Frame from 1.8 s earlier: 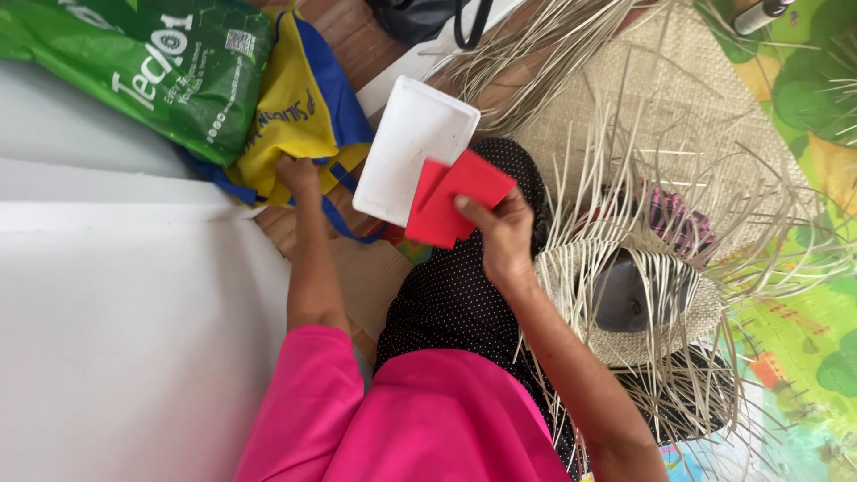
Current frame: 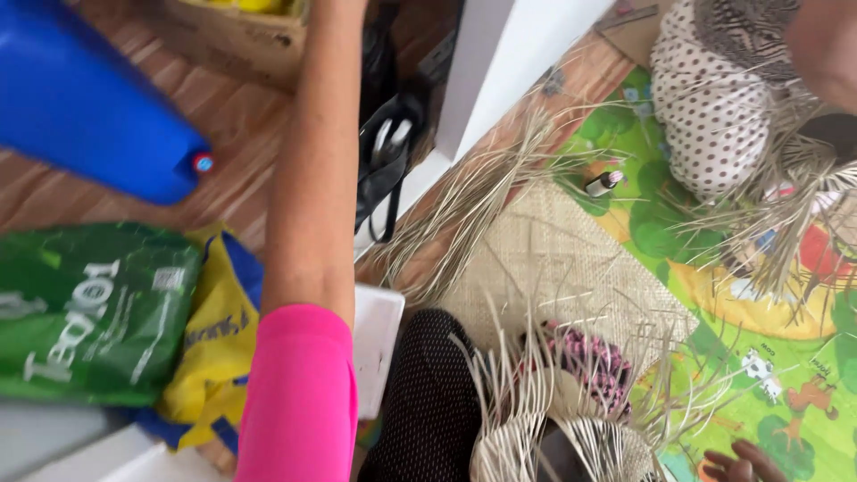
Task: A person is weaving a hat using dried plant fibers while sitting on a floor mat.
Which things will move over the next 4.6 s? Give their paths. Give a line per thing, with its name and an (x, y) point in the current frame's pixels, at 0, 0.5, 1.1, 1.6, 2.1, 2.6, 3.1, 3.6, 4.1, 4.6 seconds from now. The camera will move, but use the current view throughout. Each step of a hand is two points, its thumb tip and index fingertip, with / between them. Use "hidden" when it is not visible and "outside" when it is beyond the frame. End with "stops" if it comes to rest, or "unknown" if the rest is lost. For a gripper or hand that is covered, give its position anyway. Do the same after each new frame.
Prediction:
white plastic tray: (376, 348) (376, 348) (376, 348) (360, 346) (349, 338) (390, 299) (454, 316) stops

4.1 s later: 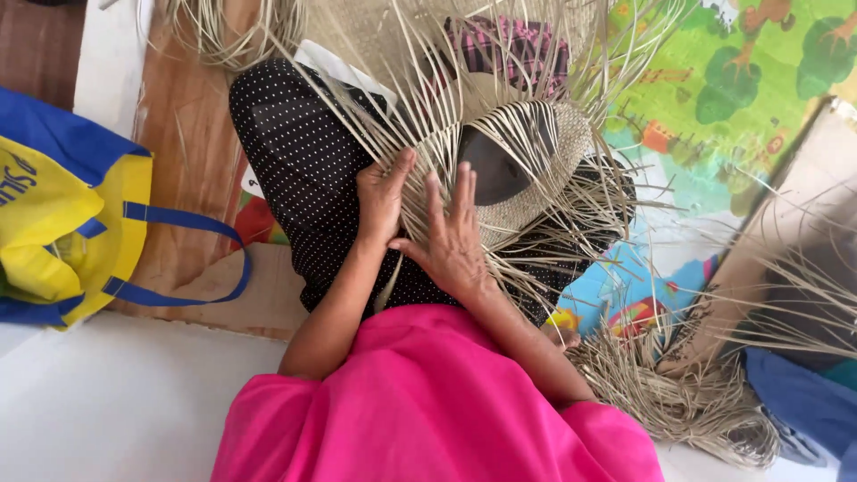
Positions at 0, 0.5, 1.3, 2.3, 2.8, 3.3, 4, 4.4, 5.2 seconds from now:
left hand: (412, 154)/(418, 169) (394, 153)/(394, 191) (384, 176)/(385, 165) outside outside outside outside outside (257, 47)/(255, 46)
right hand: (388, 241)/(433, 172) (410, 251)/(420, 194) (381, 210)/(384, 175) (376, 200)/(381, 174) (379, 205)/(384, 178) (397, 197)/(400, 178) (425, 191)/(418, 174) (414, 205)/(417, 191) (424, 213)/(427, 204)

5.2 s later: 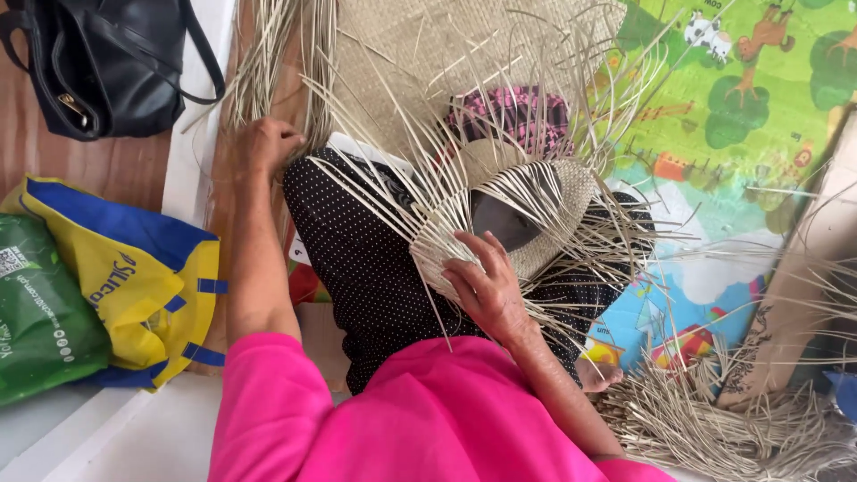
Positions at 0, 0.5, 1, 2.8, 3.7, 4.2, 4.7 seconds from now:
single long dried fiber strand: hidden (262, 132) (307, 156) (603, 211) (493, 296) (448, 309) (539, 265)
left hand: (300, 142)/(298, 141) (248, 172)/(250, 169) (284, 134)/(286, 126) (452, 327)/(453, 319) (311, 232)/(318, 223) (120, 243)/(138, 239) (526, 371)/(543, 354)
right hand: (443, 272)/(445, 264) (448, 289)/(450, 282) (476, 298)/(477, 287) (524, 352)/(509, 319) (699, 377)/(684, 380) unknown

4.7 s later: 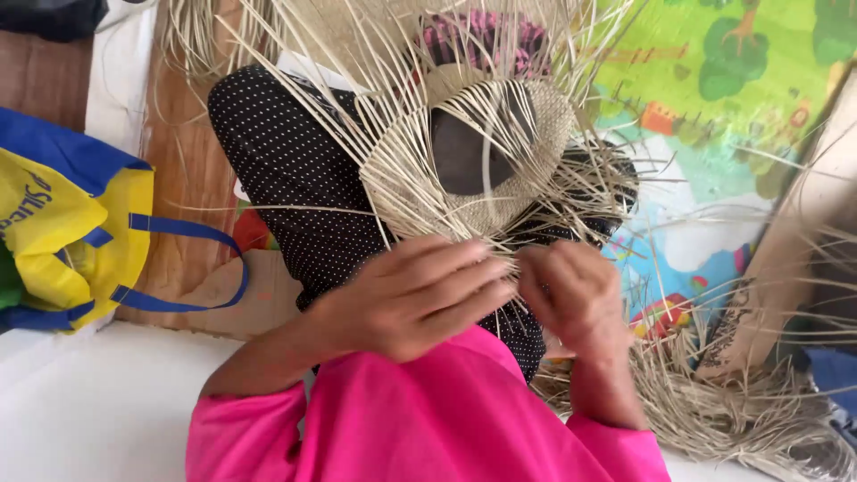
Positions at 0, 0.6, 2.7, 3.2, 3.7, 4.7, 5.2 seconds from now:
single long dried fiber strand: (487, 187) (422, 215) (465, 258) (491, 221) (364, 175) (394, 156) (444, 177)
left hand: (459, 302)/(483, 286) (296, 126)/(306, 127) (427, 270)/(450, 267) (219, 212)/(237, 204) (234, 198)/(246, 210) (249, 167)/(239, 168) (253, 164)/(231, 157)
right hand: (535, 261)/(535, 263) (572, 312)/(581, 319) (476, 265)/(469, 239) unknown

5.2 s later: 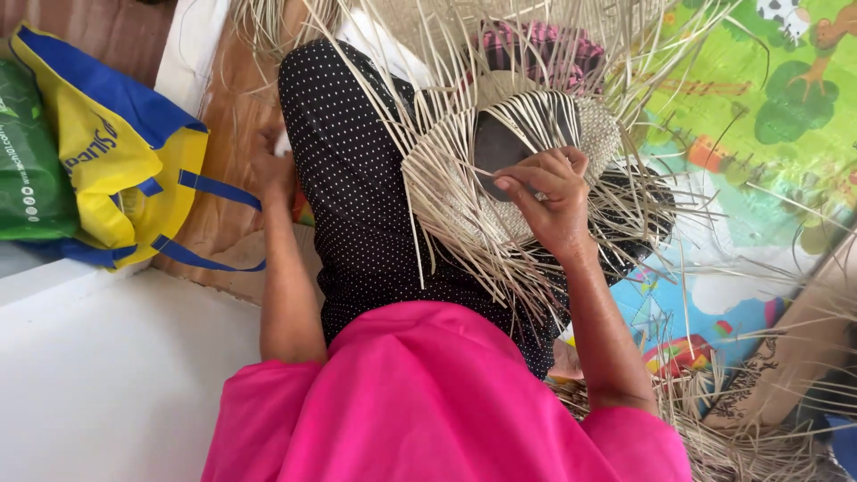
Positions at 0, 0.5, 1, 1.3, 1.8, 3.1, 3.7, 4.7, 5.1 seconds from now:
white plastic tray: (375, 54) outside (345, 88) (345, 88) (339, 99) stops
single long dried fiber strand: (471, 167) (490, 169) (440, 190) (438, 181) (443, 174) (402, 153) (498, 135) (462, 139) (459, 115)
left hand: (295, 136)/(276, 126) outside (290, 109)/(270, 99) (327, 121)/(266, 63) (322, 152)/(304, 119) (388, 167)/(393, 156) (394, 156)/(397, 147) (399, 163)/(405, 160) (398, 156)/(410, 156)
right hand: (498, 180)/(499, 178) (515, 187)/(517, 185) (485, 198)/(480, 188) (468, 186)/(465, 178) (468, 181)/(468, 174) (413, 160)/(417, 157) (413, 151)/(414, 160) (465, 126)/(462, 133) (541, 75)/(514, 92)

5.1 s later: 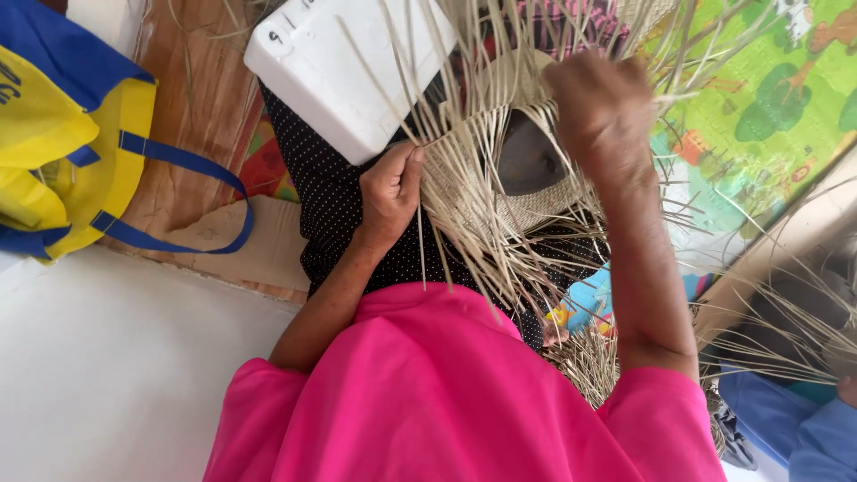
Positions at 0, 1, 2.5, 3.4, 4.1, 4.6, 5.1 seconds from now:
partly woven straw hat on dark mold: (522, 161) (530, 159) (531, 159) (538, 159) stops
left hand: (421, 155)/(430, 152) (421, 146)/(428, 151) (425, 153)/(425, 157) (428, 145)/(425, 153) (435, 140)/(434, 144) (444, 138)/(437, 147) (437, 131)/(435, 130)
right hand: (593, 81)/(561, 97) (448, 160)/(449, 143) (435, 134)/(438, 128) (445, 111)/(444, 127) (435, 120)/(456, 123) (447, 106)/(455, 118) (443, 136)/(451, 128)

